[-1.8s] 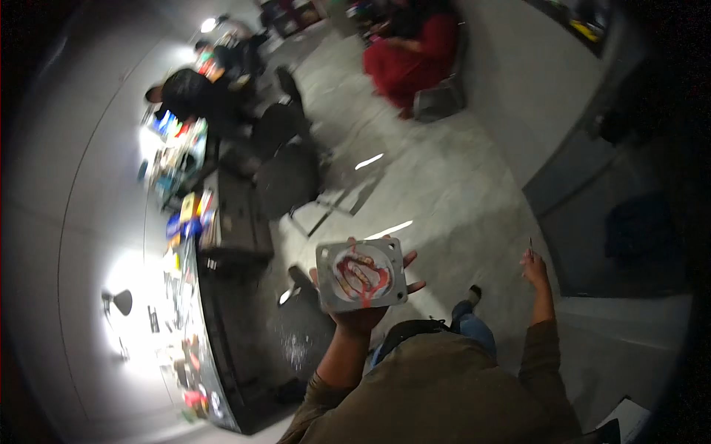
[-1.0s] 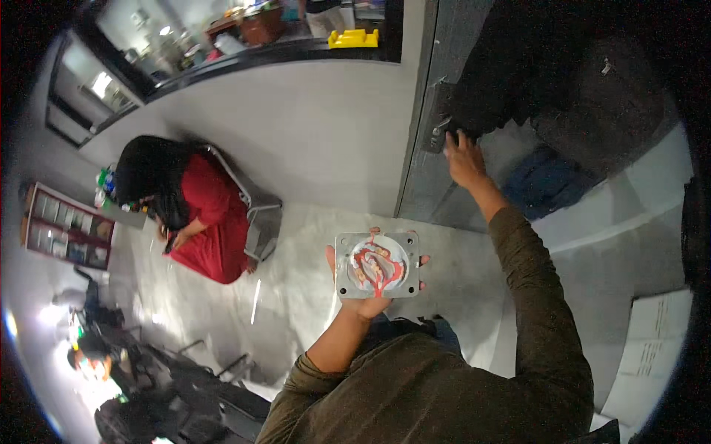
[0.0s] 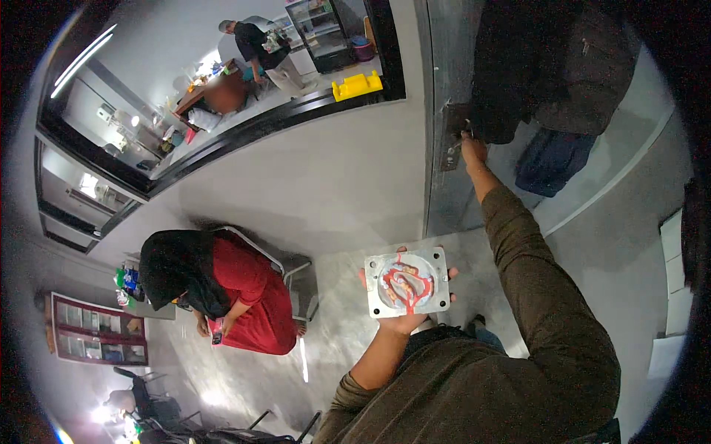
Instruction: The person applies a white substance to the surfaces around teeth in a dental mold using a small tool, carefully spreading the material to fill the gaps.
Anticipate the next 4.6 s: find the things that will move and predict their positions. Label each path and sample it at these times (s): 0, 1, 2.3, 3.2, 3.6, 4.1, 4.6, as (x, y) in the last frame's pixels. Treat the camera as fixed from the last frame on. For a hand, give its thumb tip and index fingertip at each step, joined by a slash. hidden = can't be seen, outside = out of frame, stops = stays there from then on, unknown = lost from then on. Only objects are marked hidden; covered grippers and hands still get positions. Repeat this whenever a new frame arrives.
metal dental flask with teeth and red wax: (407, 283) (462, 137) (485, 13) (354, 11) (291, 29) (219, 67) (162, 112)
thin metal spatula: (468, 129) hidden hidden (375, 25) (290, 29) (212, 69) (175, 101)
dark gray door: (528, 117) (593, 201) hidden hidden hidden hidden hidden
small piece of pink wax: hidden hidden hidden hidden (288, 32) (213, 70) (175, 103)
left hand: (358, 270)/(404, 246) (432, 126)/(462, 116) (475, 9)/(483, 8) (344, 13)/(346, 13) (283, 32)/(288, 34) (214, 71)/(216, 71) (159, 115)/(160, 113)
right hand: (456, 130)/(468, 137) (566, 224)/(563, 225) (552, 81)/(552, 86) (376, 24)/(378, 26) (288, 31)/(287, 33) (214, 69)/(214, 70) (175, 103)/(175, 103)

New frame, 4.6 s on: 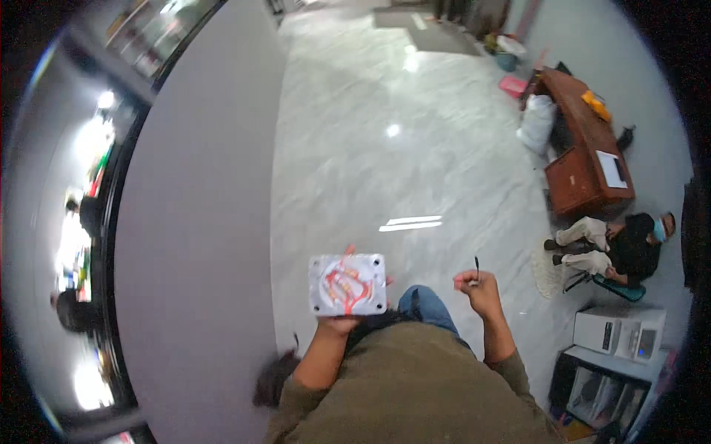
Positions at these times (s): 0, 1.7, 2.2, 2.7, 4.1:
metal dental flask with teeth and red wax: (348, 285) outside outside outside outside
thin metal spatula: (477, 272) outside hidden hidden outside
left hand: (320, 268)/(358, 247) outside outside outside outside
right hand: (463, 283)/(463, 278) outside outside outside outside

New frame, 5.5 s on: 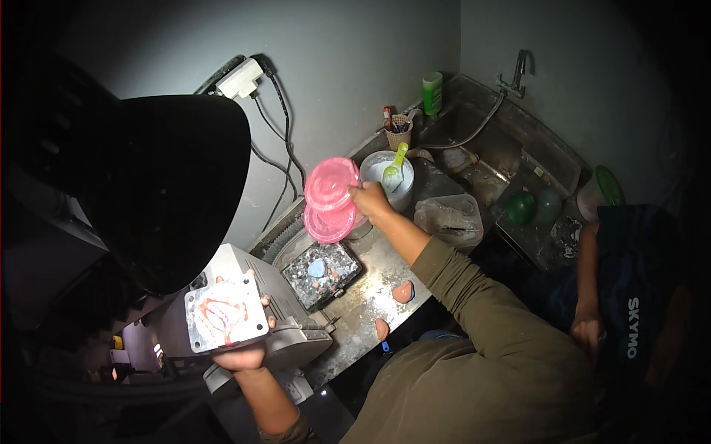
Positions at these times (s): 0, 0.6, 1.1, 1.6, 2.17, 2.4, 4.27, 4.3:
metal dental flask with teeth and red wax: (226, 314) (218, 316) (211, 326) (210, 333) (220, 327) (255, 315) (270, 313) (268, 312)
thin metal spatula: hidden (393, 158) (380, 160) (380, 163) (368, 237) (351, 292) (379, 163) (378, 163)
round pink lid: (331, 184) (323, 218) stops
left hand: (197, 313)/(217, 276) (198, 320)/(210, 284) (188, 321)/(201, 290) (186, 324)/(196, 295) (195, 336)/(207, 297) (228, 327)/(243, 289) (247, 321)/(263, 278) (246, 321)/(261, 279)
right hand: (345, 186)/(347, 191) (380, 152)/(380, 158) (367, 163)/(368, 166) (367, 161)/(367, 164) (351, 236)/(348, 238) (339, 292)/(335, 292) (370, 169)/(370, 171) (369, 167)/(369, 169)

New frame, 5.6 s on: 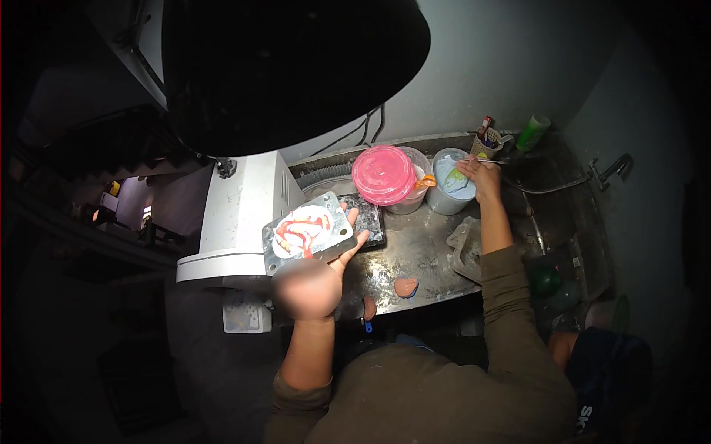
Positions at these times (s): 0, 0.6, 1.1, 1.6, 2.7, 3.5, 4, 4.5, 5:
metal dental flask with teeth and red wax: (308, 234) (306, 247) (294, 267) (252, 311) (253, 321) (257, 339) (269, 334) (339, 303) (404, 237)
thin metal spatula: (483, 162) (408, 258) (357, 330) (305, 382) (294, 391) (294, 401) (344, 399) (508, 199) (553, 190)
left hand: (280, 234)/(322, 203) (276, 246)/(320, 211) (260, 270)/(306, 234) (226, 312)/(256, 282) (224, 316)/(261, 295) (226, 333)/(265, 317) (237, 327)/(280, 306) (296, 298)/(354, 271) (374, 228)/(411, 206)
right hand: (471, 155)/(465, 157) (399, 253)/(387, 254) (334, 329)/(328, 323) (292, 377)/(286, 369) (280, 385)/(277, 380) (285, 397)/(283, 392) (344, 397)/(336, 389) (498, 194)/(495, 196) (609, 222)/(610, 225)

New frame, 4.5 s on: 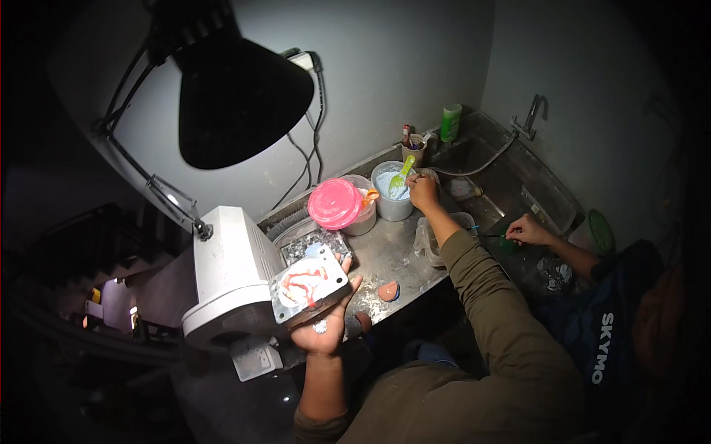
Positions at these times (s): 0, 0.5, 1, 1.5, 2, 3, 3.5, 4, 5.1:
metal dental flask with teeth and red wax: (308, 286) (338, 230) (350, 215) (327, 207) (289, 245) hidden hidden (306, 256) (310, 252)
thin metal spatula: (413, 179) (444, 154) (474, 130) (500, 110) (342, 271) (342, 300) (354, 298) (363, 293) (367, 288)
left hand: (276, 292)/(309, 259) (314, 230)/(336, 210) (334, 210)/(347, 199) (304, 206)/(331, 186) (258, 252)/(291, 218) unknown
right hand: (404, 179)/(402, 181) (524, 156)/(527, 159) (517, 178)/(522, 182) (498, 108)/(493, 108) (333, 273)/(329, 272) (328, 300)/(325, 297) (341, 300)/(339, 296) (351, 295)/(349, 291) (356, 293)/(353, 287)

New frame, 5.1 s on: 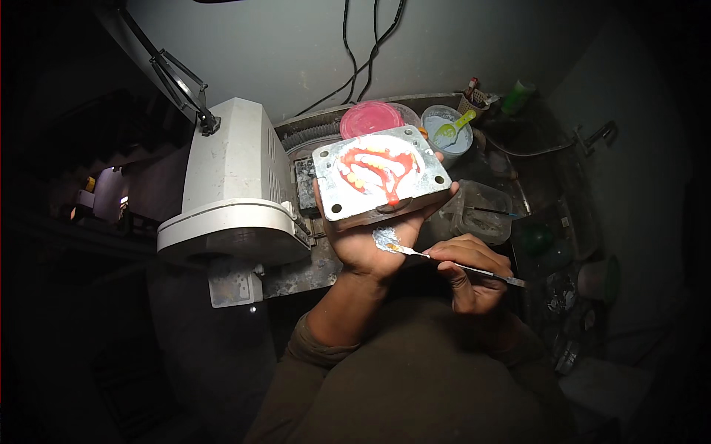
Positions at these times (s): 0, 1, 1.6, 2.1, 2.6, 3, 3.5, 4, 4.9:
metal dental flask with teeth and red wax: (381, 175) (384, 170) (462, 138) (453, 135) (455, 133) (450, 148) (444, 168) (442, 170) (442, 185)
thin metal spatula: (455, 265) (450, 241) (595, 211) (578, 207) (525, 197) (508, 221) (507, 226) (512, 236) (499, 235)
left hand: (327, 173)/(393, 136) (325, 168)/(394, 134) (448, 120)/(465, 114) (437, 121)/(452, 107) (424, 127)/(453, 108) unknown
right hand: (436, 266)/(434, 254) (446, 238)/(435, 236) (593, 201)/(589, 206) (596, 189)/(594, 193) (518, 207)/(516, 190) (498, 229)/(495, 218) (495, 233)/(494, 220) (506, 242)/(502, 233) (495, 242)/(489, 233)

